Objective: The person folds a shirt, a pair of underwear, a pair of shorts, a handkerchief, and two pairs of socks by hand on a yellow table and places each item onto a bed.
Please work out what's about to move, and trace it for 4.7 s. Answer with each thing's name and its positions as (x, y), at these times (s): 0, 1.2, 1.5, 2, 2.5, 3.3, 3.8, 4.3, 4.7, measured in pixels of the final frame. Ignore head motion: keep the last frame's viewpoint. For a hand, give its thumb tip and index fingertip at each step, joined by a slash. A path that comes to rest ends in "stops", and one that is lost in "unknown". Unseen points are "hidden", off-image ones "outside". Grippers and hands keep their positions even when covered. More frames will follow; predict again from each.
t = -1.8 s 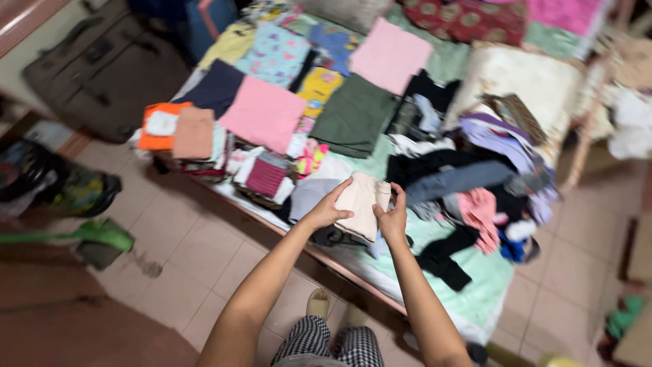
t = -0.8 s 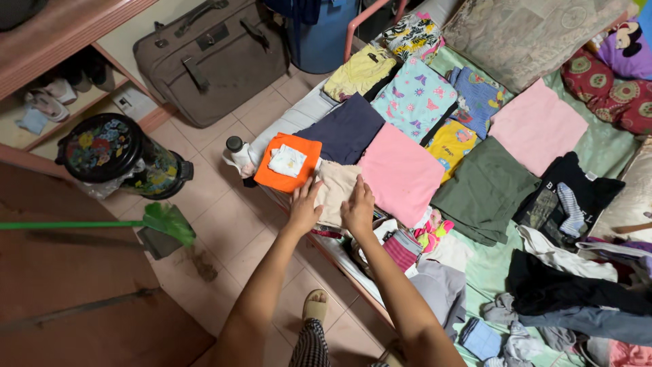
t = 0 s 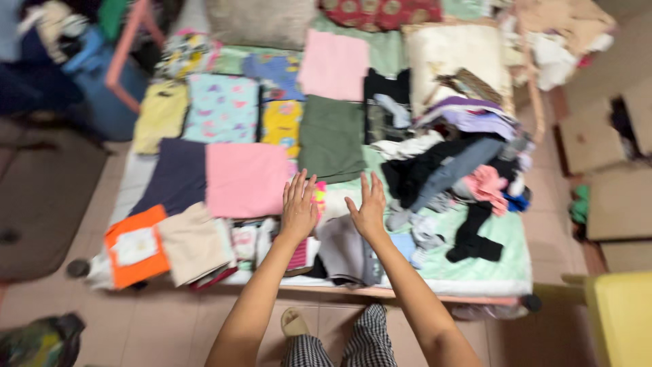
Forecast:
black shorts with blue-gray waistband: (443, 168) (443, 176) (481, 176) (496, 218) (497, 229) outside outside outside outside
left hand: (314, 203)/(313, 175) (443, 171)/(430, 145) (471, 183)/(480, 161) (504, 188)/(518, 185) (450, 213)/(462, 177) outside outside outside outside
right hand: (346, 200)/(363, 174) (470, 162)/(463, 160) (498, 157)/(493, 149) (500, 210)/(521, 194) (562, 246)/(553, 234) outside outside outside outside

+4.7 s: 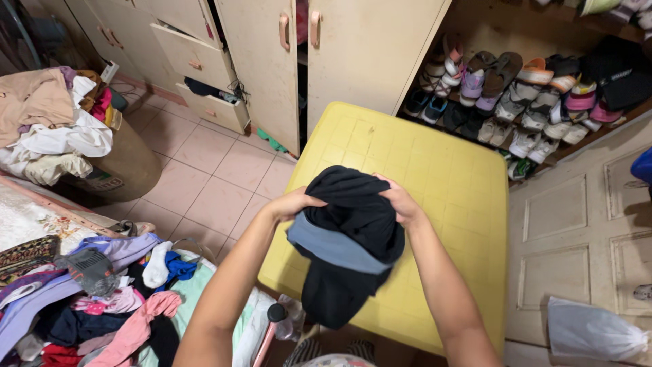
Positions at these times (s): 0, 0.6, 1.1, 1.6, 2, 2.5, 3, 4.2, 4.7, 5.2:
black shorts with blue-gray waistband: (346, 240) (346, 244) (336, 233) (320, 228) (359, 204) (364, 239) (369, 240) (347, 233) (346, 194) (335, 202)
left hand: (326, 202)/(336, 193) (348, 200)/(356, 196) (293, 190)/(293, 170) (334, 226)/(329, 233) (243, 194)/(254, 186) (324, 211)/(318, 188) (334, 223)/(329, 210) (274, 197)/(276, 199) (260, 161)/(266, 156) (293, 239)/(286, 243)
right hand: (376, 188)/(368, 183) (358, 200)/(350, 190) (418, 173)/(427, 172) (339, 214)/(340, 211) (439, 174)/(435, 173) (367, 195)/(359, 188) (379, 186)/(372, 182) (408, 183)/(403, 179) (456, 137)/(456, 122) (392, 262)/(399, 258)

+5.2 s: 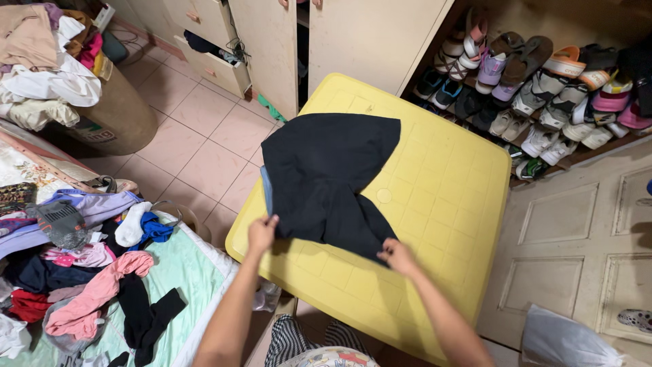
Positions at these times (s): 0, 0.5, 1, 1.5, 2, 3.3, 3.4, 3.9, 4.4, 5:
black shorts with blue-gray waistband: (326, 183) (327, 196) (329, 188) (314, 176) (309, 190) (324, 197) (331, 178) (335, 161) (327, 194) (326, 216)
left hand: (278, 216)/(271, 218) (277, 210)/(279, 207) (268, 184)/(277, 183) (225, 144)/(225, 133) (246, 211)/(246, 209) (252, 191)/(252, 193) (245, 142)/(248, 142) (255, 193)/(247, 186) (251, 233)/(246, 235) (259, 199)/(250, 195)
right hand: (376, 253)/(384, 249) (395, 237)/(399, 231) (410, 253)/(412, 243) (428, 128)/(423, 118) (375, 186)/(379, 181) (406, 202)/(403, 199) (429, 160)/(425, 152) (441, 201)/(448, 194) (431, 240)/(427, 234) (402, 177)/(401, 176)

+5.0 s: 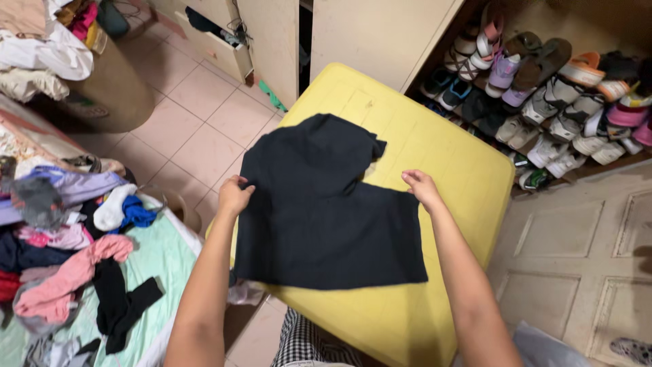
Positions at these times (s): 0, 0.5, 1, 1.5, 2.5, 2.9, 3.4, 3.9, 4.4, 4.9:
black shorts with blue-gray waistband: (321, 209) (323, 216) (328, 210) (340, 214) (334, 201) (337, 203) (340, 198) (342, 199) (343, 205) (336, 195)
left hand: (253, 187)/(243, 181) (264, 169)/(238, 155) (243, 159)/(235, 139) (230, 172)/(230, 160) (343, 141)/(349, 128) (382, 132)/(392, 128) (385, 139)/(397, 138) (387, 110)/(387, 106) (328, 170)/(326, 152) (286, 246)/(282, 213)
right hand: (404, 175)/(403, 173) (379, 142)/(383, 143) (424, 133)/(422, 134) (497, 141)/(493, 144) (399, 135)/(401, 139) (399, 130)/(402, 134) (396, 153)/(395, 151) (423, 168)/(425, 174) (433, 189)/(441, 182) (401, 239)/(413, 227)

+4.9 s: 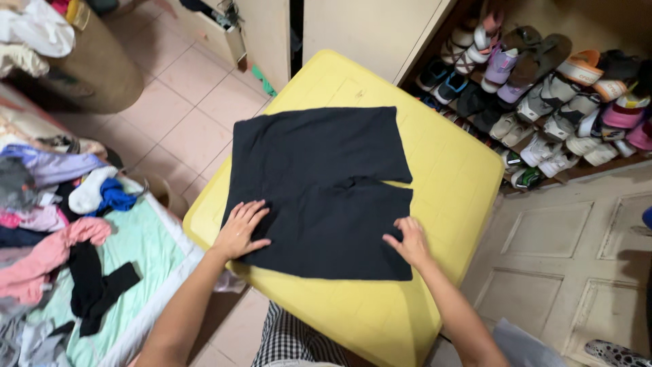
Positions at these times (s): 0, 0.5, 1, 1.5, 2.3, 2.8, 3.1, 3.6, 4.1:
black shorts with blue-gray waistband: (321, 192) (318, 205) (312, 189) (318, 172) (314, 174) (313, 175) (318, 176) (306, 174) (281, 172)
left hand: (269, 242)/(266, 209) (231, 268)/(234, 257) (212, 206)/(214, 196) (219, 136)/(202, 130) (237, 179)/(228, 182) (242, 177)/(225, 162) (328, 202)/(320, 176) (274, 161)/(281, 157) (254, 179)/(251, 158)
right hand: (387, 236)/(398, 225) (396, 282)/(397, 274) (431, 213)/(435, 207) (404, 132)/(416, 124) (398, 184)/(408, 186) (391, 189)/(408, 192) (395, 196)/(398, 191) (353, 156)/(352, 143) (291, 186)/(295, 169)

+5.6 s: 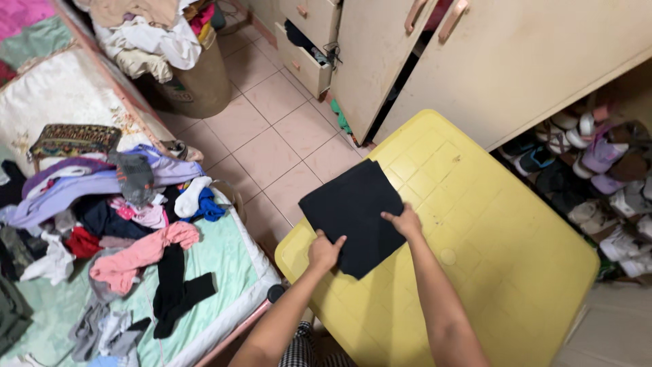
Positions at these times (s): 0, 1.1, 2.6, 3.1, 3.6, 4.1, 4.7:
black shorts with blue-gray waistband: (354, 217) (137, 339) outside outside outside outside outside
left hand: (343, 237)/(321, 235) outside outside outside outside outside (72, 216)/(41, 196)
right hand: (384, 215)/(405, 205) (143, 296)/(142, 300) outside outside (11, 320)/(14, 291) (57, 282)/(56, 255) (98, 188)/(90, 155)

